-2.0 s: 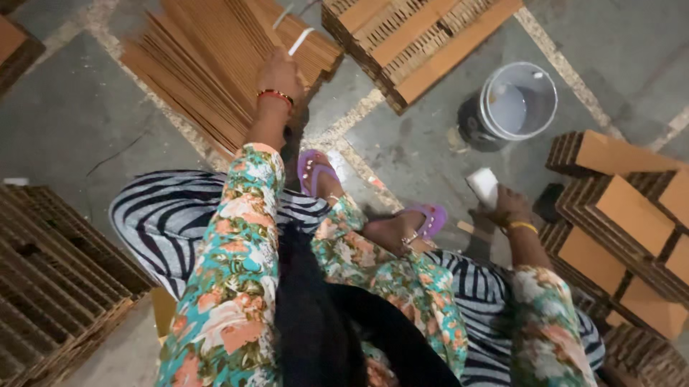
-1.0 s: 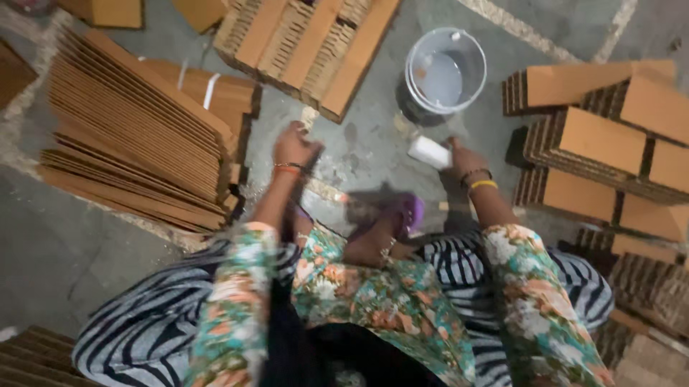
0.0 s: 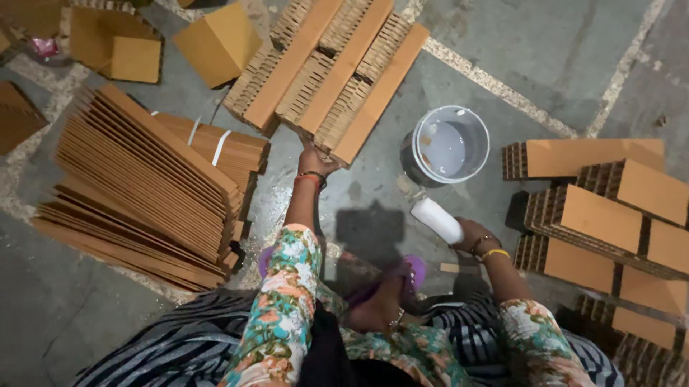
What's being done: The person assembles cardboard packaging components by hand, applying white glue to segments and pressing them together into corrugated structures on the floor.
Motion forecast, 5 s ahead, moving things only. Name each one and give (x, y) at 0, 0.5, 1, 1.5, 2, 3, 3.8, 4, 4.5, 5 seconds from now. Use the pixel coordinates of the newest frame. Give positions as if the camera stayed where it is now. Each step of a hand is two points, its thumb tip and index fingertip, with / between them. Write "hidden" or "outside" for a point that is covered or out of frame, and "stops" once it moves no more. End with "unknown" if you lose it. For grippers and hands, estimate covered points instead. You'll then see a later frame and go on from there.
white foam glue applicator: (437, 220) (439, 219) (439, 219) (438, 214) (446, 220) (440, 212) (476, 142) (476, 136) (500, 163) (515, 168)
stack of honeycomb cardboard blocks: (328, 73) (331, 66) (343, 133) stops
brown cardboard angle strip: hidden hidden hidden hidden hidden hidden (349, 247) (345, 235) (364, 233) (339, 241)
left hand: (340, 161)/(304, 135) (309, 142)/(258, 121) (356, 176)/(311, 147) (354, 169)/(311, 143) (301, 212)/(295, 201) (219, 181)/(219, 181) (314, 240)/(301, 223) (332, 233)/(318, 212) (349, 234)/(347, 208) (338, 252)/(303, 215)
right hand: (449, 247)/(449, 226) (448, 247)/(450, 221) (449, 247)/(450, 222) (456, 241)/(460, 210) (456, 222)/(469, 193) (436, 227)/(442, 214) (464, 161)/(485, 153) (462, 159)/(483, 151) (486, 171)/(494, 164) (501, 182)/(509, 170)

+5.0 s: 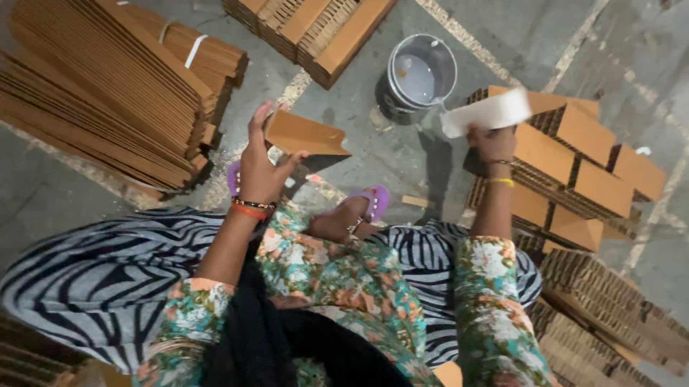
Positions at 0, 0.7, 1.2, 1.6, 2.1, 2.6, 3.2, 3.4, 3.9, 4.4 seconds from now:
white foam glue applicator: (487, 113) (345, 168) (362, 170) (358, 181) (366, 170) (359, 182) (378, 172) (355, 182) (360, 163) (379, 161)
brown cardboard angle strip: (307, 141) (282, 140) (307, 145) (301, 144) (310, 149) (301, 145) (306, 140) (300, 155) (303, 142) (313, 139)
left hand: (304, 153)/(272, 107) (294, 163)/(273, 112) (297, 165)/(285, 116) (307, 169)/(296, 121) (301, 171)/(286, 121) (311, 170)/(297, 124) (312, 165)/(297, 116) (311, 166)/(297, 119) (306, 162)/(292, 114) (293, 156)/(278, 113)
right hand: (471, 125)/(481, 114) (323, 173)/(335, 143) (343, 153)/(350, 153) (332, 161)/(334, 154) (347, 151)/(356, 144) (327, 161)/(335, 144) (356, 148)/(361, 128) (325, 169)/(334, 145) (338, 161)/(349, 141) (352, 152)/(363, 143)

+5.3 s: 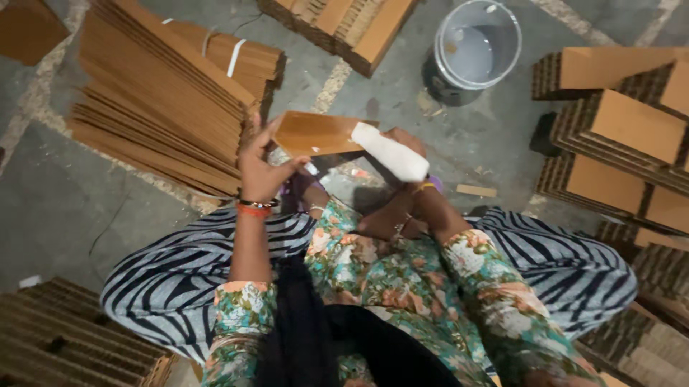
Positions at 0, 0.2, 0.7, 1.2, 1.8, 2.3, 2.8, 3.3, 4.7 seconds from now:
white foam glue applicator: (390, 152) (438, 90) (488, 28) (516, 23) (456, 88) (383, 128) (397, 132) (399, 126) (413, 107)
brown cardboard angle strip: (323, 135) (331, 129) (340, 141) (339, 136) (334, 133) (308, 138) (330, 141) (325, 150) (327, 128)
left hand: (308, 156)/(288, 117) (314, 156)/(291, 112) (335, 166)/(316, 115) (335, 161)/(318, 112) (326, 159)/(306, 114) (303, 161)/(286, 117) (318, 162)/(301, 120) (335, 167)/(321, 124) (314, 150)/(289, 108)
right hand: (374, 153)/(384, 138) (418, 103)/(431, 95) (476, 58)/(504, 40) (498, 49)/(540, 17) (426, 116)/(432, 96) (363, 145)/(372, 124) (377, 149)/(382, 136) (368, 148)/(373, 122) (390, 128)/(394, 120)

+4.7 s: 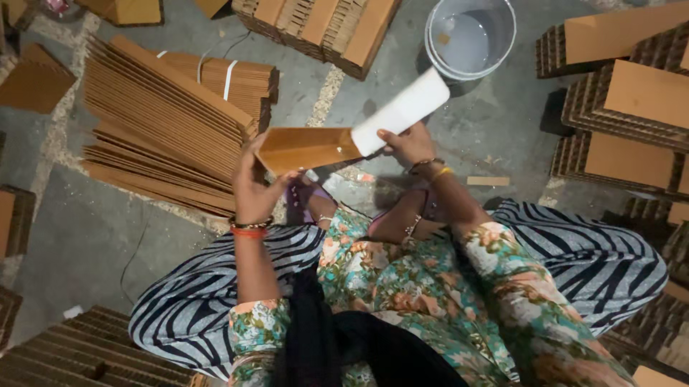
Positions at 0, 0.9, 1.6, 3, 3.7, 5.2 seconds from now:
white foam glue applicator: (401, 111) (346, 109) (322, 133) (361, 147) (442, 99) outside
brown cardboard angle strip: (309, 148) (295, 173) (279, 186) (277, 171) (307, 178) (461, 100)
left hand: (299, 172)/(269, 134) (283, 204)/(258, 173) (297, 199)/(271, 167) (275, 189)/(249, 161) (273, 198)/(249, 174) (300, 160)/(296, 153)
right hand: (379, 135)/(384, 127) (351, 135)/(362, 107) (316, 172)/(319, 150) (338, 157)/(350, 147) (420, 117)/(431, 97) (480, 32)/(508, 16)

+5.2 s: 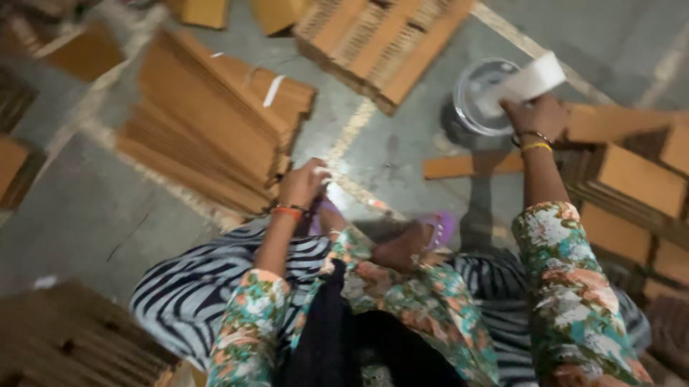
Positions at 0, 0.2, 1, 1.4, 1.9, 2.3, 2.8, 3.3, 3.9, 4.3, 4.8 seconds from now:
white foam glue applicator: (524, 84) (512, 86) (531, 108) (576, 129) (396, 144) (343, 183) (354, 186) (366, 198) (354, 208) (374, 196) (368, 203)
brown cardboard angle strip: hidden hidden hidden (269, 81) (316, 164) (299, 158) (296, 159) (305, 166) (322, 164) (314, 161) (315, 163)
left hand: (325, 173)/(323, 166) (328, 174)/(317, 168) (268, 92)/(268, 88) (225, 68)/(248, 68) (274, 134)/(282, 124) (263, 126)/(295, 116) (255, 128)/(257, 104) (253, 132)/(275, 117) (263, 133)/(302, 106) (272, 122)/(299, 104) (284, 128)/(292, 106)
right hand: (503, 105)/(528, 99) (490, 111)/(521, 100) (521, 129)/(545, 120) (575, 133)/(553, 129) (381, 160)/(385, 149) (328, 175)/(331, 153) (335, 182)/(336, 160) (347, 188)/(349, 173) (330, 191)/(328, 169) (355, 188)/(360, 181) (340, 193)/(344, 182)

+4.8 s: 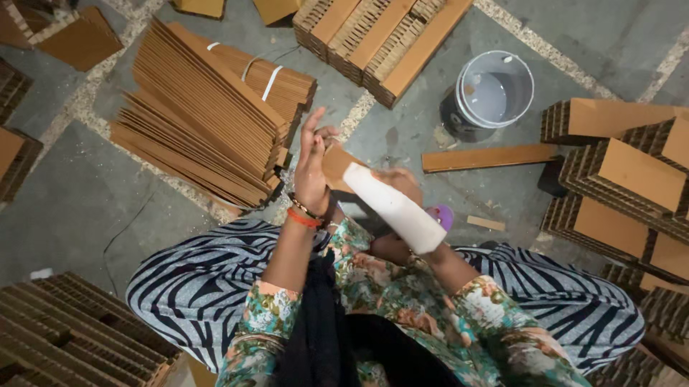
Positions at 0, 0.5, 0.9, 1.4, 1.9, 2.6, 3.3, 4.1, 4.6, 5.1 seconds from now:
white foam glue applicator: (394, 207) (391, 206) (402, 187) (508, 93) (538, 74) (506, 124) (394, 171) (398, 184) (408, 179) (388, 174)
brown cardboard angle strip: (344, 170) (348, 179) (336, 166) (341, 177) (357, 172) (342, 169) (319, 174) (334, 192) (331, 183) (324, 181)
left hand: (314, 135)/(321, 112) (314, 138)/(328, 130) (288, 132)/(299, 127) (259, 145)/(283, 149) (312, 138)/(328, 150) (293, 135)/(313, 146) (279, 136)/(295, 151) (315, 151)/(343, 176) (285, 147)/(332, 171) (249, 148)/(295, 165)
right hand: (366, 198)/(370, 187) (364, 181)/(371, 163) (382, 187)/(388, 173) (488, 103)/(495, 95) (511, 95)/(535, 88) (492, 134)/(491, 131) (374, 185)/(383, 171) (379, 201)/(381, 178) (371, 203)/(381, 174) (366, 184)/(381, 165)

